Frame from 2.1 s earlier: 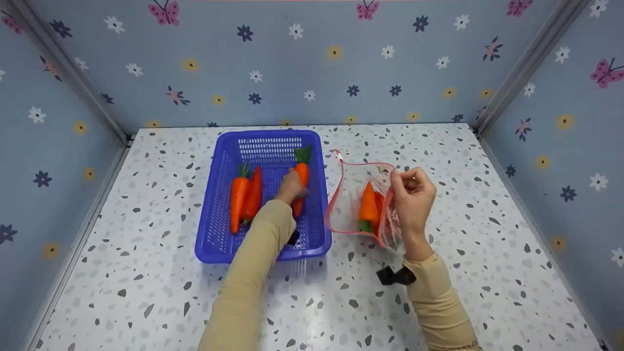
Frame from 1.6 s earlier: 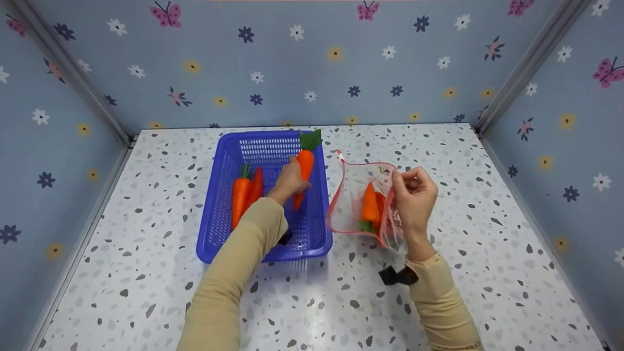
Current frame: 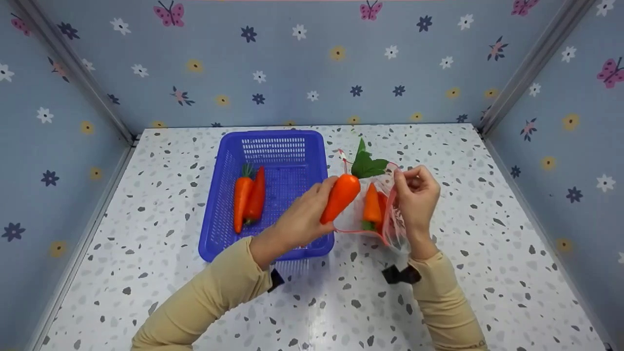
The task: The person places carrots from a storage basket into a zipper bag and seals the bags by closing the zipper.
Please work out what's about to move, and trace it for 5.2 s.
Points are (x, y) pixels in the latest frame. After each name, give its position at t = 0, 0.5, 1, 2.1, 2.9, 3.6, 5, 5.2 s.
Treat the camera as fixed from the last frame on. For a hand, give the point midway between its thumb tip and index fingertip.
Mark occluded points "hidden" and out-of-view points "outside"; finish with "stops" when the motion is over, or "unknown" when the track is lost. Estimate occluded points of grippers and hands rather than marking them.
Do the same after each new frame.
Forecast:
orange carrot with broad green leaves: (341, 196) (349, 211) (354, 207) (363, 230) stops
left hand: (329, 197) (335, 213) (336, 212) (350, 192) (292, 190) (254, 194) (254, 207) (252, 209)

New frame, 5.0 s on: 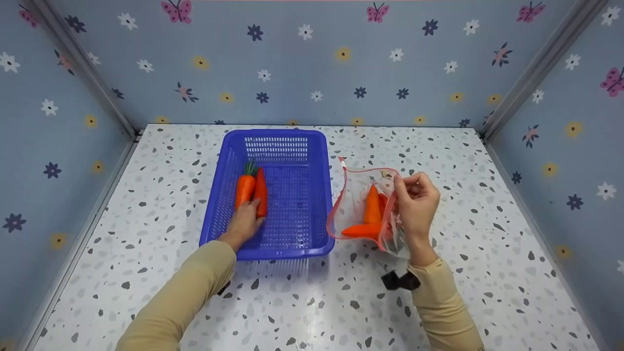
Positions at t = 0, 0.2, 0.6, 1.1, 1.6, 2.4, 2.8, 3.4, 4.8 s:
long red-orange carrot with short stem: (260, 194) (260, 194) (260, 194) (263, 193) (272, 181) (309, 185) (330, 201) (350, 214) (380, 207)
left hand: (255, 205) (253, 207) (251, 206) (250, 198) (259, 189) (288, 205) (302, 222) (321, 230) (364, 198)

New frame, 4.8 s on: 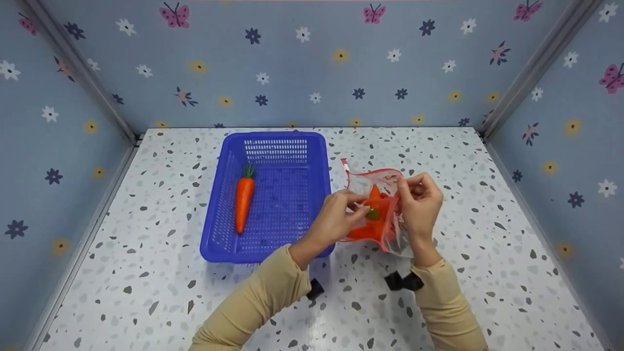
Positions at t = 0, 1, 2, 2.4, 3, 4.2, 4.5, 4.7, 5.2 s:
long red-orange carrot with short stem: (379, 208) (371, 218) stops
orange carrot with thin green stalks: (244, 200) (244, 200) (244, 200) hidden hidden (253, 186) (256, 181) (257, 178) (260, 172)
left hand: (363, 200) (326, 159) (261, 147) (248, 156) (246, 174) (246, 186) (248, 183) (251, 178) (257, 165)

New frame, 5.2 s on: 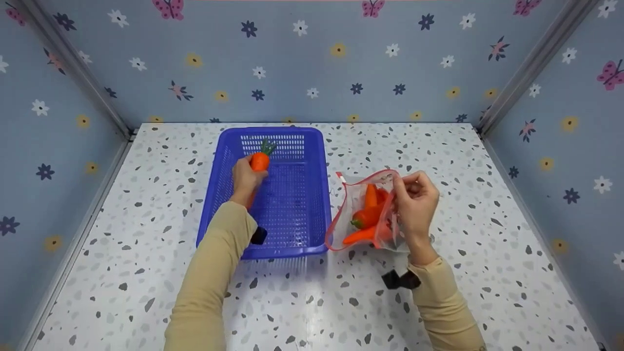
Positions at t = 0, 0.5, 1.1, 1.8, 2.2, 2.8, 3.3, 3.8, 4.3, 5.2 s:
orange carrot with thin green stalks: (257, 169) (270, 169) (287, 179) (309, 203) (326, 217) (345, 219) (362, 213) (370, 222) (387, 227) (387, 227)
left hand: (254, 160) (266, 160) (284, 170) (308, 194) (325, 208) (345, 211) (360, 204) (373, 189) (361, 182) (339, 183)

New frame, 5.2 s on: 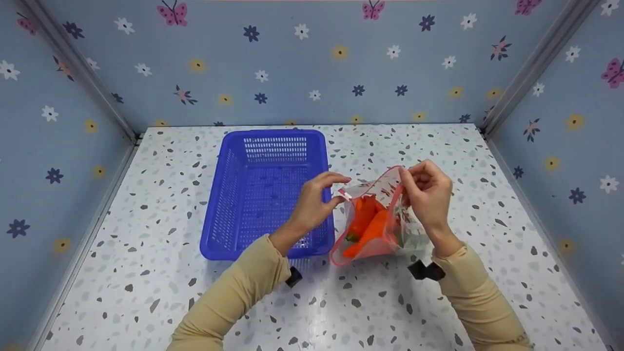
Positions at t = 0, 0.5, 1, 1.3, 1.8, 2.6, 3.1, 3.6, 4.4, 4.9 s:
clear zipper bag with red seal: (375, 217) (377, 220) (381, 214) (385, 206) (390, 203) (406, 205) (400, 207) (399, 208) (384, 208) (379, 207)
left hand: (341, 184) (346, 192) (343, 180) (343, 175) (357, 177) (359, 184) (353, 184) (352, 184) (329, 184) (316, 181)
right hand: (395, 169) (389, 166) (392, 169) (401, 171) (387, 182) (364, 179) (359, 181) (358, 184) (379, 170) (409, 162)

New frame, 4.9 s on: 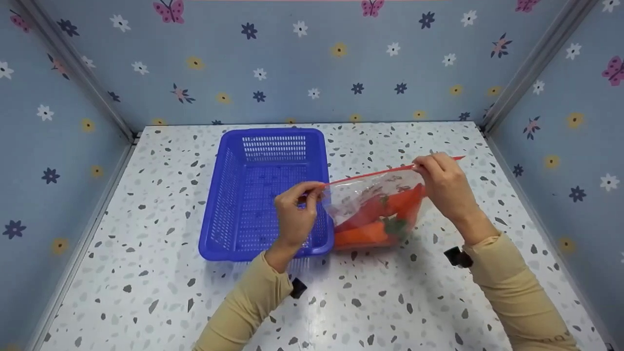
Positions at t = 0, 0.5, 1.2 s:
right hand: (409, 161) (439, 159) (445, 157)

